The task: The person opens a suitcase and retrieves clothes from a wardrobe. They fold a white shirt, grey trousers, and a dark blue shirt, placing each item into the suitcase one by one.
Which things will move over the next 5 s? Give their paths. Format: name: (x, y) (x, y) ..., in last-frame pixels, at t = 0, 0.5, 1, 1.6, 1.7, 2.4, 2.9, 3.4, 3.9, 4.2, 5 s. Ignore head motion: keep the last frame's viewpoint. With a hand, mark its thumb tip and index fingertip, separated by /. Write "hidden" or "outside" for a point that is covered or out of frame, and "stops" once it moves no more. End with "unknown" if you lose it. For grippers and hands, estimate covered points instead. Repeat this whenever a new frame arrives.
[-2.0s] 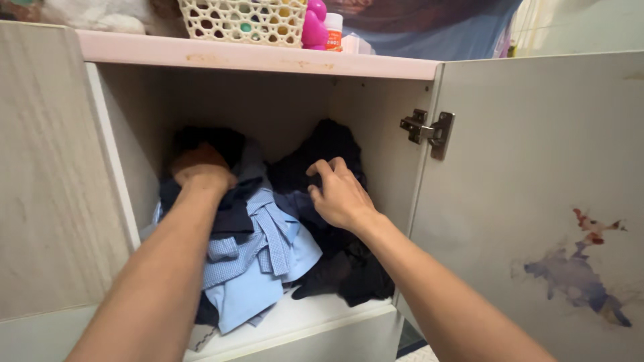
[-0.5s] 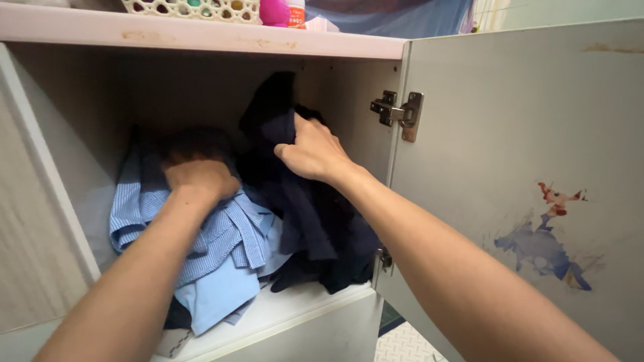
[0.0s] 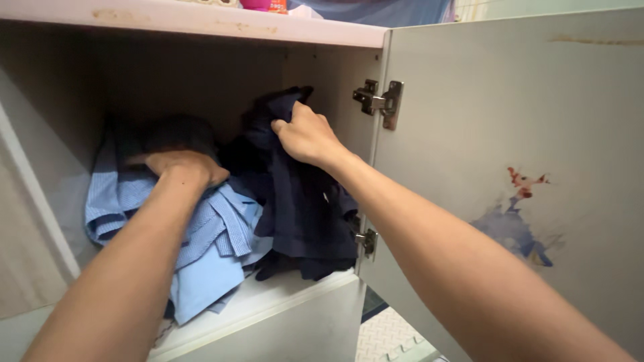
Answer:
dark blue shirt: (300, 186) (296, 185) (295, 180) (428, 222) (486, 254) outside hidden hidden outside outside outside
left hand: (219, 176)/(192, 157) (211, 172)/(190, 151) (236, 106)/(226, 132) (388, 153)/(356, 118) (459, 170)/(415, 96) unknown
right hand: (279, 123)/(290, 113) (286, 114)/(300, 120) (299, 105)/(299, 94) (489, 110)/(454, 97) (589, 103)/(538, 86) unknown

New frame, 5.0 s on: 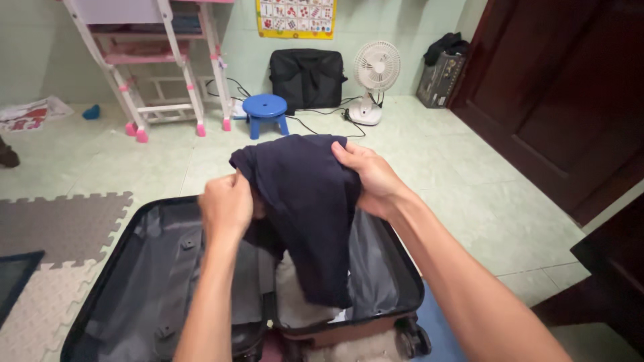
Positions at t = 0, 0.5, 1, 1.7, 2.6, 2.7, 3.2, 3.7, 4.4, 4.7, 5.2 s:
dark blue shirt: (304, 206) (296, 225) (301, 248) (292, 232) (285, 223) (287, 227) (290, 230) (299, 224) (297, 215) (294, 197) (295, 200)
left hand: (246, 164)/(246, 193) (255, 158)/(277, 162) (277, 177)/(290, 187) (164, 144)/(184, 143) (152, 155)/(155, 143) (162, 168)/(162, 153) (158, 199)/(138, 179) (159, 193)/(148, 171) (142, 138)/(147, 143) (129, 120)/(139, 133) (146, 135)/(153, 145)
right hand: (334, 147)/(313, 151) (351, 156)/(339, 164) (301, 187)/(306, 176) (402, 140)/(388, 152) (408, 150)/(399, 135) (414, 149)/(406, 142) (424, 175)/(420, 147) (424, 164)/(428, 156) (438, 132)/(425, 135) (441, 114)/(427, 118) (437, 122)/(426, 123)

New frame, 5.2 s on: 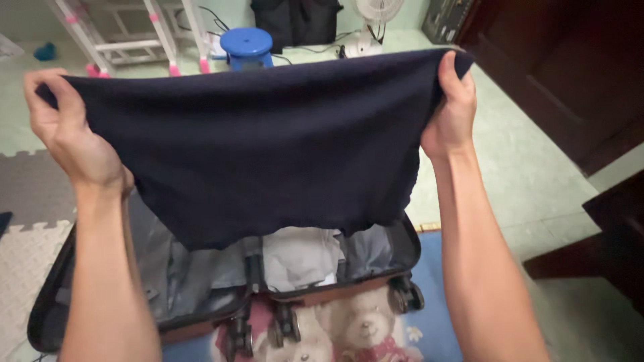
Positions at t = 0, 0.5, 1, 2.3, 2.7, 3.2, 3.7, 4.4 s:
dark blue shirt: (270, 156) (275, 163) (296, 162) (307, 145) (325, 196) (313, 201) (311, 208) (309, 198)
left hand: (56, 72)/(72, 86) (78, 111)/(91, 100) (190, 86)/(195, 95) (265, 108)/(257, 76) (281, 153)/(292, 152) (273, 186)/(280, 165) (268, 186)/(269, 172) (254, 167)/(252, 149)
right hand: (453, 49)/(437, 52) (440, 57)/(424, 62) (387, 66)/(375, 71) (387, 84)/(371, 86) (397, 86)/(364, 110) (359, 150)/(345, 165) (359, 183)/(345, 142) (369, 156)/(356, 127)

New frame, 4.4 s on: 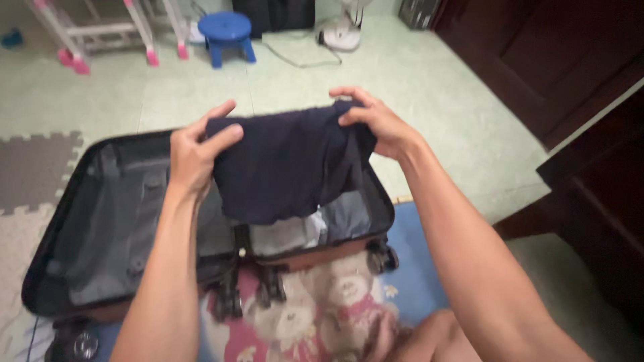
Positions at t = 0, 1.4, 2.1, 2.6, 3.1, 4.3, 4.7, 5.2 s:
dark blue shirt: (289, 163) (283, 162) (281, 153) (291, 153) (336, 195) (346, 211) (342, 212) (350, 223)
left hand: (236, 132)/(234, 117) (232, 122)/(230, 118) (230, 123)/(229, 112) (263, 159)/(242, 116) (320, 207)/(292, 170) (323, 222)/(329, 196) (319, 222)/(318, 211) (335, 223)/(330, 201)
right hand: (342, 123)/(331, 97) (334, 148)/(326, 112) (343, 115)/(331, 119) (341, 134)/(329, 128) (363, 183)/(357, 169) (372, 198)/(361, 183) (368, 219)/(369, 192) (356, 198)/(349, 187)

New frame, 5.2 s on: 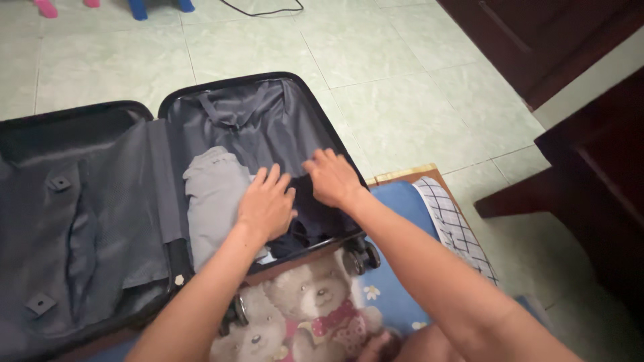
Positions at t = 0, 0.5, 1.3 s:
dark blue shirt: (312, 213) (299, 203) (298, 201)
left hand: (293, 216)/(286, 189) (289, 211)/(280, 185) (284, 236)/(278, 203)
right hand: (317, 181)/(308, 168) (316, 184)/(304, 165) (317, 203)/(312, 174)

